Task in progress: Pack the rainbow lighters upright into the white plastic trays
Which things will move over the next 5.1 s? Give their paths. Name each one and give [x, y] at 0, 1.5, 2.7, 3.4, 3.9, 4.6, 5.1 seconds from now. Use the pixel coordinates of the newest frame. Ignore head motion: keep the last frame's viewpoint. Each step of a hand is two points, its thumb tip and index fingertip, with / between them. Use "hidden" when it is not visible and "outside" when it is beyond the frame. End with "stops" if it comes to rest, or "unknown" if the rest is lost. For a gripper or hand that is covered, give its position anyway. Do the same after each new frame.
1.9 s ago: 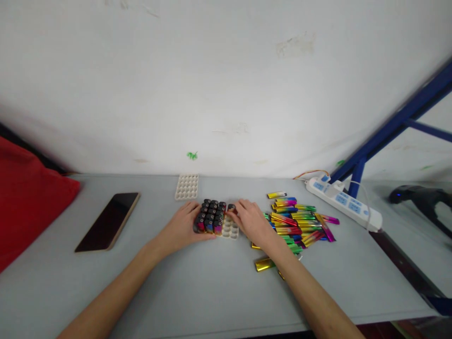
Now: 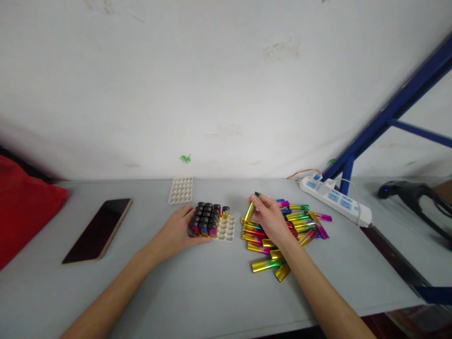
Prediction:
green and gold lighter: [251, 208] [229, 217] [224, 215] stops
silver and gold lighter: [272, 195] [272, 195] [255, 202] [244, 212] [248, 217] [234, 218] [228, 220]
right hand: [249, 195]/[248, 204] [227, 217]/[232, 223] [258, 204]/[254, 202] [246, 197]/[242, 206] [244, 199]/[250, 222] [231, 213]/[235, 219] [225, 223]/[229, 224]

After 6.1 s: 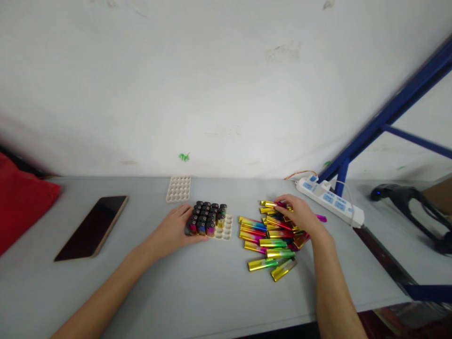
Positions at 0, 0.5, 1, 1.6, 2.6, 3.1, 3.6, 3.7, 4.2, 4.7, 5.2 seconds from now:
magenta and gold lighter: [275, 203] [272, 193] [251, 201] [245, 215] [223, 225] stops
blue and gold lighter: hidden [269, 198] [269, 198] [269, 198] [269, 198] [269, 198] [267, 200] [267, 199] [251, 207] [250, 205] [250, 212]
right hand: [276, 205]/[273, 204] [270, 193]/[271, 191] [246, 196]/[244, 203] [233, 208]/[243, 223] [218, 230]/[224, 229] [224, 225]/[231, 228] [272, 203]/[268, 200] [270, 202]/[266, 198] [255, 194]/[253, 194] [242, 200]/[238, 206] [239, 205]/[248, 221]

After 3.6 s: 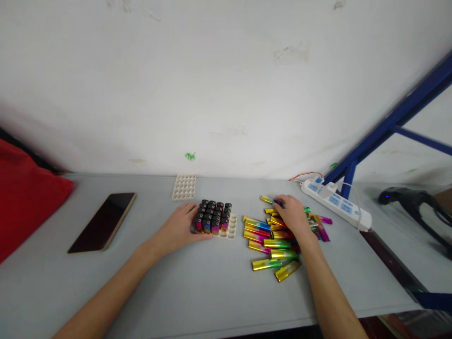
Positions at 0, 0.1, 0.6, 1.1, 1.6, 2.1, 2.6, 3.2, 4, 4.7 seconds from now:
blue and gold lighter: [271, 201] [270, 199] [256, 207] [255, 205] [254, 212] [239, 226] [224, 227] stops
blue and gold lighter: hidden hidden hidden hidden hidden [281, 212] [281, 212] [283, 210] [263, 199] [261, 211]
right hand: [275, 203]/[272, 201] [274, 202]/[269, 199] [260, 194]/[258, 194] [247, 199]/[242, 205] [244, 205]/[252, 221] [229, 223]/[242, 234] [216, 236]/[226, 234] [282, 210]/[279, 205] [265, 192]/[264, 196] [257, 196]/[260, 218]

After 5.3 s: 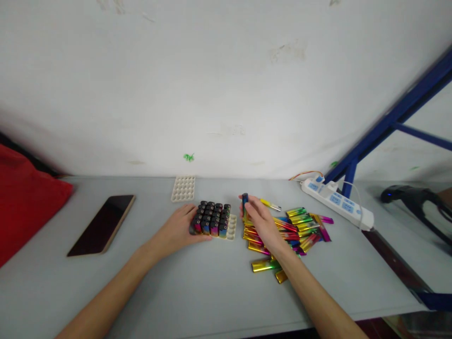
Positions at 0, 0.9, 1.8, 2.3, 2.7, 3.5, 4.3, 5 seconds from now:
blue and gold lighter: [245, 206] [235, 210] stops
red and gold lighter: hidden [255, 218] [257, 217] [261, 209] [258, 210] [250, 210] [237, 215] [234, 215]
right hand: [243, 201]/[241, 203] [260, 220]/[263, 221] [256, 221]/[257, 222] [265, 193]/[263, 197] [257, 194]/[254, 215] [247, 203]/[244, 209] [232, 217]/[234, 219] [252, 237]/[253, 235]

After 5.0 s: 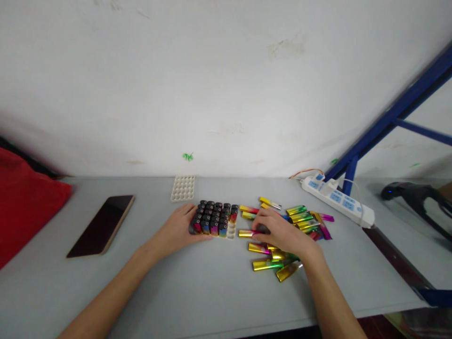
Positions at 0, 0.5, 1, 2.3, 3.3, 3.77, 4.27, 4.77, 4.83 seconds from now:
magenta and gold lighter: [253, 234] [259, 205] hidden [238, 218] [233, 219] stops
green and gold lighter: hidden hidden [296, 210] [296, 210] [296, 210] [281, 210] [280, 197] [257, 197] [256, 197]
right hand: [252, 236]/[254, 234] [256, 199]/[259, 207] unknown

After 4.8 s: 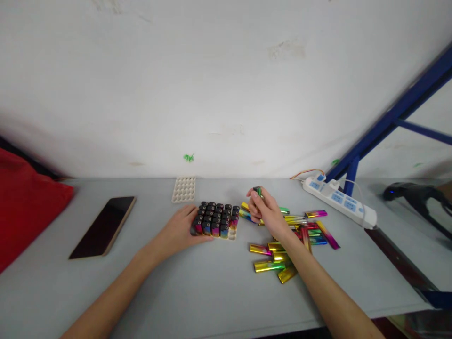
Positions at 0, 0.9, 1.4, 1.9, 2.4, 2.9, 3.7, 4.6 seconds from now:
green and gold lighter: [257, 198] [249, 209] [238, 225] [233, 227] stops
silver and gold lighter: [271, 203] [271, 203] [271, 203] [271, 203] [261, 196] [265, 190] [254, 214] [237, 232]
right hand: [250, 191]/[248, 199] [243, 206]/[247, 218] [232, 230]/[242, 233] [254, 206]/[257, 213] [264, 201]/[262, 198] [268, 192]/[269, 191] [243, 207]/[256, 224] [231, 237]/[235, 232]

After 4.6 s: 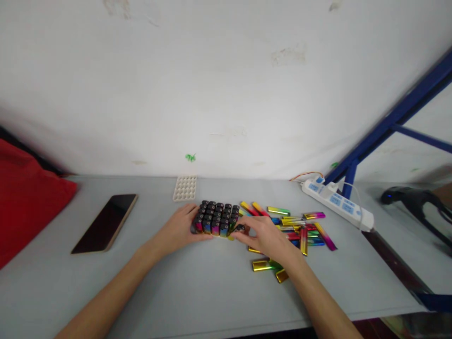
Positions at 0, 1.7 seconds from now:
white plastic lighter tray: [217, 227] [219, 201]
silver and gold lighter: [237, 231] [231, 199]
right hand: [230, 236]/[234, 232] [246, 225]/[238, 218]

